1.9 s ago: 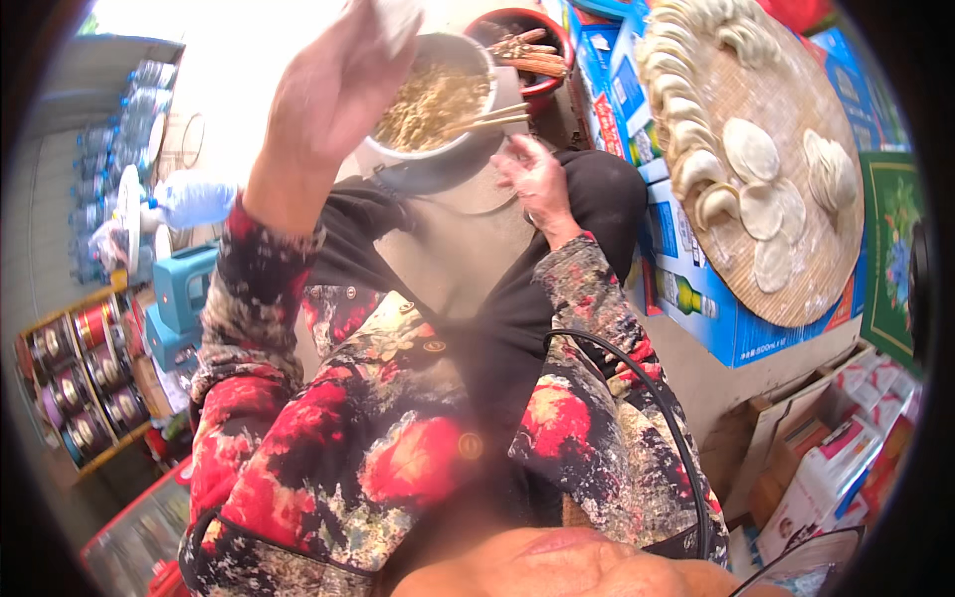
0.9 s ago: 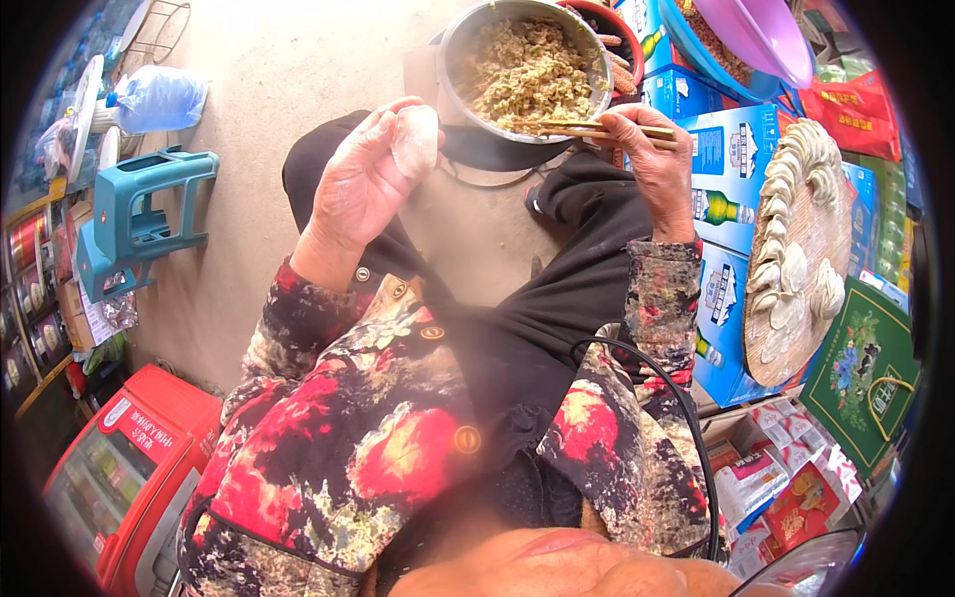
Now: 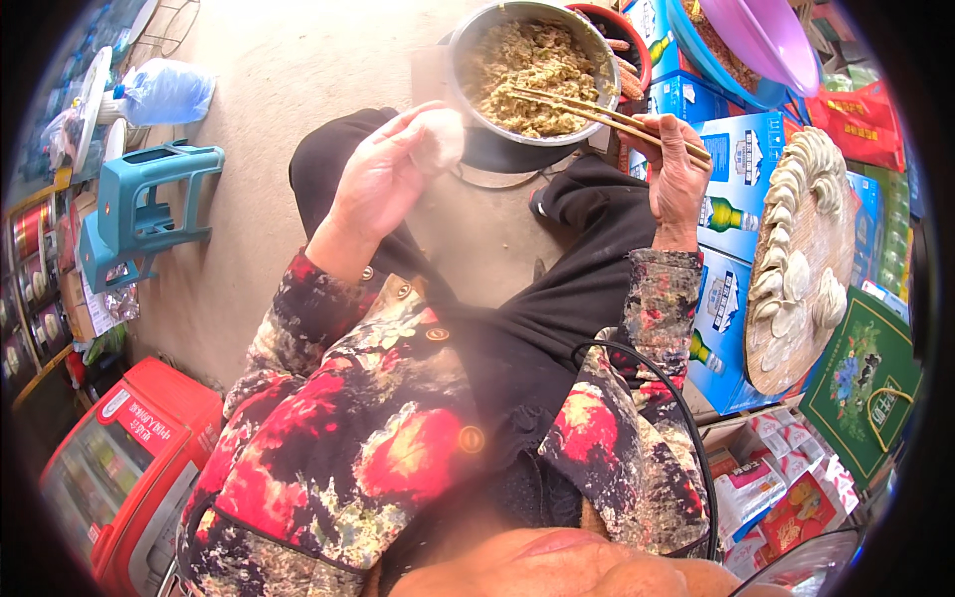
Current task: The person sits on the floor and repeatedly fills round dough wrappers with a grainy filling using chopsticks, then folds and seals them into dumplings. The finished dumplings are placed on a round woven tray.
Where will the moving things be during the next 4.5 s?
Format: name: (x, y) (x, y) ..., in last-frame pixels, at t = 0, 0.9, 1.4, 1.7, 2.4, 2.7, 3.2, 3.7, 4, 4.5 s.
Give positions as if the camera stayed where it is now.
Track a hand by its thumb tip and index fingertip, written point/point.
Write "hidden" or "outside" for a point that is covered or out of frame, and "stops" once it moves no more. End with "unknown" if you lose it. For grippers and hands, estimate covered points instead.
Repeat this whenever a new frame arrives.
wooden chopsticks: (609, 119) (607, 130) (608, 123) (604, 129) (600, 123) (610, 123) (600, 139) (610, 143) (617, 160) (617, 160)
round dough dumpling wrapper: (437, 140) (442, 129) (493, 98) (484, 106) (439, 111) (460, 110) (484, 119) (493, 117) (518, 140) (543, 169)
left hand: (410, 119)/(440, 104) (420, 107)/(447, 97) (466, 73)/(503, 71) (477, 93)/(490, 82) (420, 92)/(444, 85) (423, 86)/(459, 84) (451, 86)/(493, 89) (480, 128)/(505, 98) (507, 135)/(526, 118) (530, 159)/(563, 148)
right hand: (670, 119)/(647, 119) (653, 134)/(636, 128) (701, 143)/(673, 134) (692, 140)/(668, 133) (639, 128)/(628, 121) (683, 143)/(660, 128) (700, 152)/(668, 134) (644, 127)/(627, 126) (595, 155)/(590, 156) (564, 198)/(555, 184)

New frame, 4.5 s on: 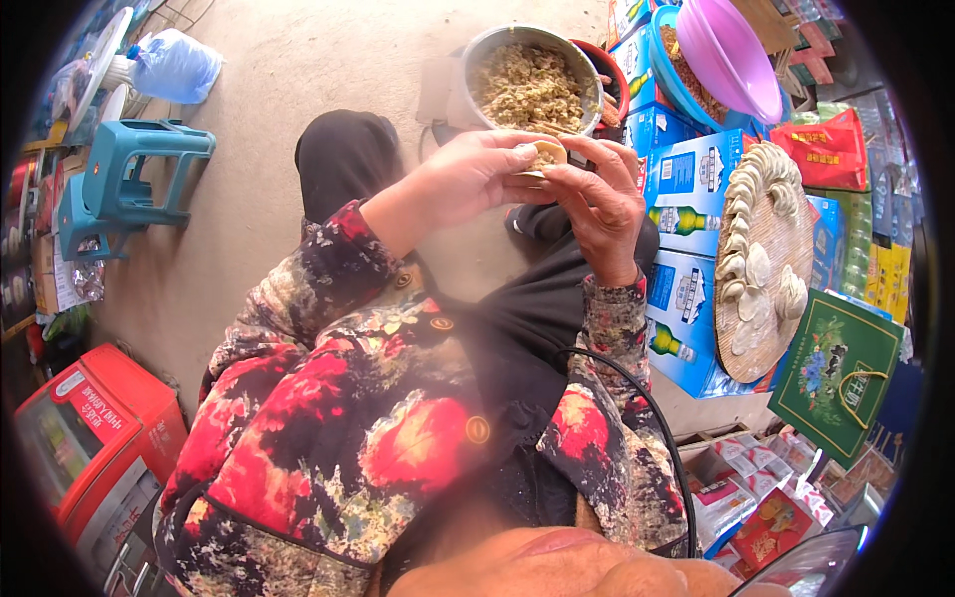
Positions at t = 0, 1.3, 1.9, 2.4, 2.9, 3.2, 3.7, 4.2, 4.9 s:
round dough dumpling wrapper: (542, 157) (543, 175) (560, 170) (559, 174) stops
left hand: (532, 146)/(558, 144) (546, 188)/(561, 165) (543, 176)/(564, 151) (545, 179)/(566, 154) (552, 187)/(569, 161) (551, 191)/(566, 165) (556, 192)/(564, 169) stops
right hand: (558, 183)/(552, 168) (567, 182)/(571, 168) (572, 188)/(583, 154) (584, 183)/(586, 169) (588, 182)/(586, 174) (585, 181)/(588, 175) (568, 181)/(574, 173) (567, 181)/(571, 176) (559, 180)/(567, 163)

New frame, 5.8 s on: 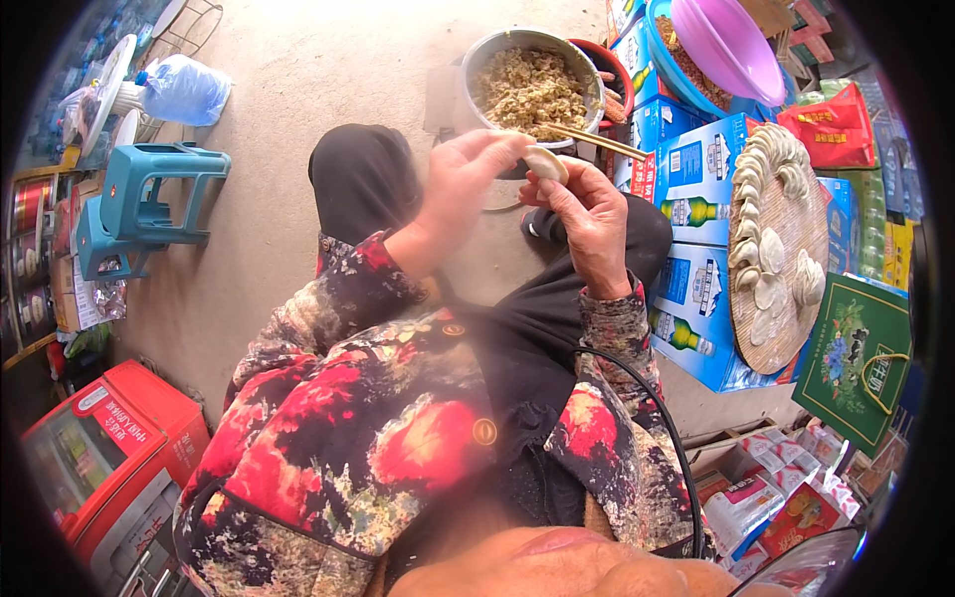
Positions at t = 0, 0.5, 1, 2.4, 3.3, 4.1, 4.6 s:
round dough dumpling wrapper: (543, 164) (543, 176) (549, 180) (544, 184) (580, 163) (779, 180) (791, 174)
left hand: (513, 141)/(525, 146) (522, 152)/(533, 150) (523, 161)/(530, 158) (543, 174)/(549, 168) (567, 157)/(581, 141) (769, 161)/(775, 167) (785, 225)/(788, 234)
right hand: (542, 183)/(538, 165) (541, 183)/(536, 164) (537, 188)/(532, 170) (530, 187)/(530, 174) (580, 184)/(572, 177) (521, 181)/(521, 170) (516, 180)/(517, 169)

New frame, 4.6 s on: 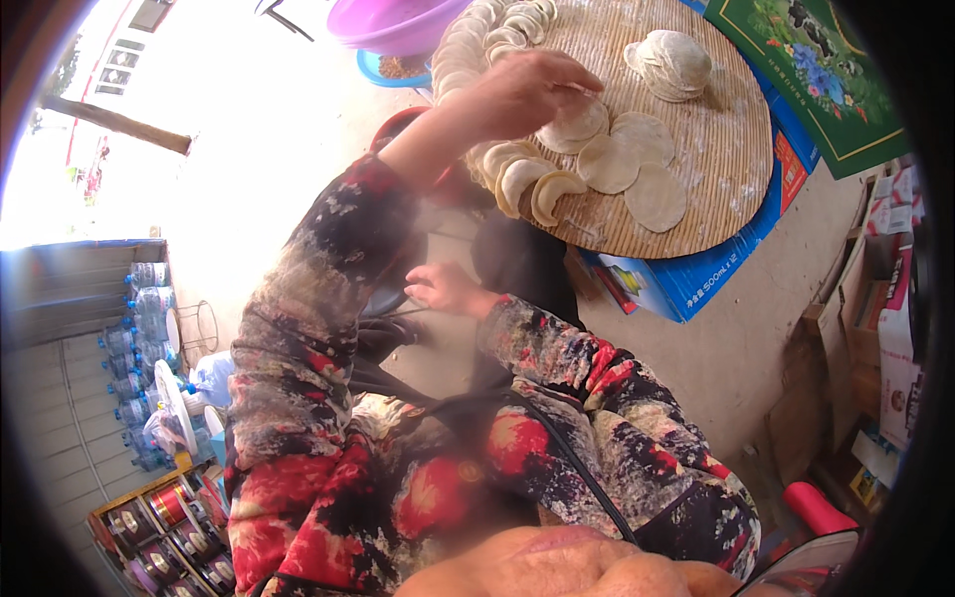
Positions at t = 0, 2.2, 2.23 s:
round dough dumpling wrapper: (577, 122) (348, 315) (349, 316)
left hand: (566, 88)/(587, 84) (336, 321)/(337, 306) (337, 321)/(337, 307)
right hand: (407, 292)/(409, 279) (378, 235)/(380, 231) (381, 236)/(383, 233)

